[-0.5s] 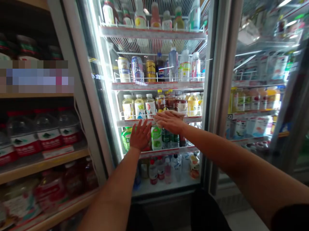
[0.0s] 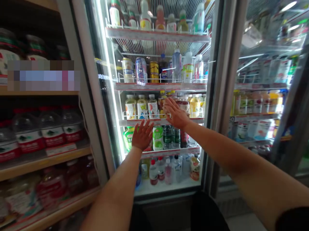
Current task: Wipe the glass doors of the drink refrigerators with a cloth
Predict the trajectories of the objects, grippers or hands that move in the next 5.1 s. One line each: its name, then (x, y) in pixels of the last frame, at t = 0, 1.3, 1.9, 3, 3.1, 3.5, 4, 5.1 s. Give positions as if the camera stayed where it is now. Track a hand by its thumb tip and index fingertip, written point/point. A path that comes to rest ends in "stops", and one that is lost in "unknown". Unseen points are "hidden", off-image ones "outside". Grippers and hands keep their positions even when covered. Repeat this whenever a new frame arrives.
small beige cloth: (168, 109) (164, 113) (159, 119) (170, 130) (174, 120) (171, 124) (159, 152) (179, 133)
left hand: (151, 133)/(153, 123) (151, 133)/(153, 123) (151, 133)/(152, 122) (150, 133)/(150, 123) (150, 133)/(150, 123) (151, 133)/(151, 123) (151, 133)/(152, 123) (147, 135)/(147, 124)
right hand: (166, 117)/(161, 110) (169, 119)/(159, 115) (167, 121)/(156, 117) (178, 133)/(166, 130) (180, 130)/(168, 126) (176, 135)/(165, 131) (166, 154)/(157, 153) (184, 141)/(177, 134)

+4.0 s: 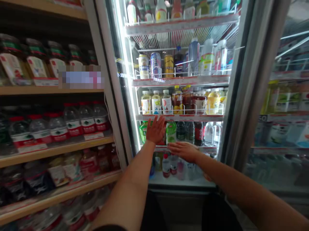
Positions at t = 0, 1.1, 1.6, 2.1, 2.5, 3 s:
small beige cloth: (172, 147) (194, 130) (183, 127) (181, 91) (189, 44) outside
left hand: (165, 128)/(165, 118) (160, 129)/(161, 119) (158, 130)/(160, 120) (156, 123)/(160, 119) (154, 53)/(158, 44) (159, 34)/(159, 23)
right hand: (178, 149)/(169, 148) (198, 138)/(190, 131) (183, 134)/(177, 131) (185, 98)/(179, 89) unknown

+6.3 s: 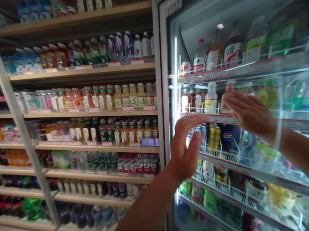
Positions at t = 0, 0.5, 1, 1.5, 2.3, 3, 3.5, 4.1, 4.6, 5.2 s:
small beige cloth: (229, 101) (214, 98) (198, 100) (221, 101) (213, 97) (238, 98) (245, 118) (259, 106) (200, 122) (287, 132)
left hand: (189, 133)/(190, 118) (192, 122)/(186, 111) (192, 122)/(187, 111) stops
right hand: (228, 114)/(220, 102) (214, 109)/(208, 97) (202, 107)/(193, 100) (223, 111)/(212, 103) (215, 106)/(204, 99) (231, 108)/(221, 97) (268, 118)/(248, 112) (259, 109)/(246, 98) (208, 125)/(195, 121) (290, 137)/(287, 119)

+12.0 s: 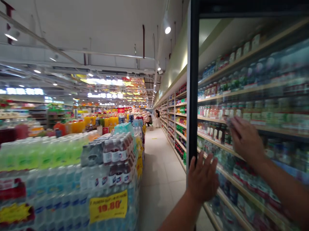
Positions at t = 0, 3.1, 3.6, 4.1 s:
small beige cloth: (232, 123) (243, 110) (242, 109) (241, 113)
glass refrigerator door with metal frame: (249, 151) (279, 132) (270, 134) (270, 134)
right hand: (231, 133)/(230, 121) (245, 119)/(238, 111) (245, 116)/(236, 111) (247, 125)/(238, 117)

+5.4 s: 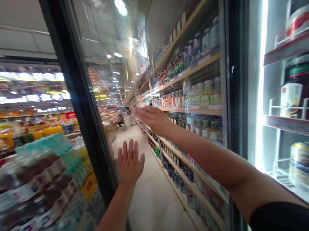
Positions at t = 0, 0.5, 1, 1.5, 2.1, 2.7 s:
small beige cloth: (139, 112) (173, 121) (160, 138) (130, 120) (126, 160) (106, 130)
left hand: (142, 153)/(136, 142) (142, 153)/(136, 142) (169, 151)/(168, 140) (144, 138)/(144, 120) (129, 175)/(136, 159) (118, 146)/(116, 127)
right hand: (147, 118)/(135, 113) (174, 129)/(168, 117) (185, 146)/(185, 132) (185, 156)/(188, 142) (184, 157)/(190, 143) (183, 157)/(189, 142)

